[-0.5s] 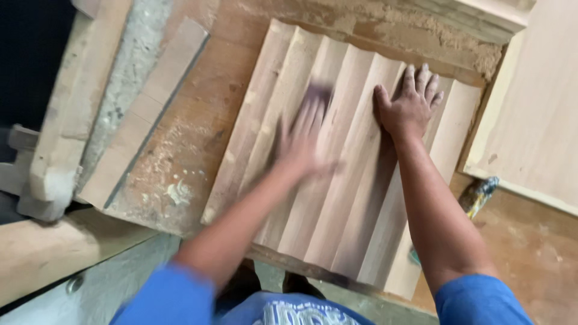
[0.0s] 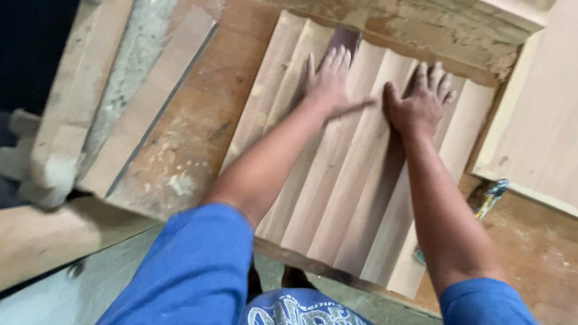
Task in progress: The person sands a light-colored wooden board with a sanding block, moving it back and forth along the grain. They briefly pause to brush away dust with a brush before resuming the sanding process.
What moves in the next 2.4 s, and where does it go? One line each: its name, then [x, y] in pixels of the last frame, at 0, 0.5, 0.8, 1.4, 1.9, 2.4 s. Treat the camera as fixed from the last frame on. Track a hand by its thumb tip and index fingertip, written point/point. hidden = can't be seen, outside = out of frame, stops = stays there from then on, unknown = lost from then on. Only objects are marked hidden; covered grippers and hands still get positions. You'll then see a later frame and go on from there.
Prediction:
dark maroon sanding block: [342, 44] [320, 108] [275, 218] [277, 220] [318, 119] [336, 83]
left hand: [380, 113]/[347, 55] [352, 174]/[323, 117] [311, 277]/[284, 217] [312, 274]/[286, 214] [353, 186]/[324, 120] [372, 144]/[343, 78]

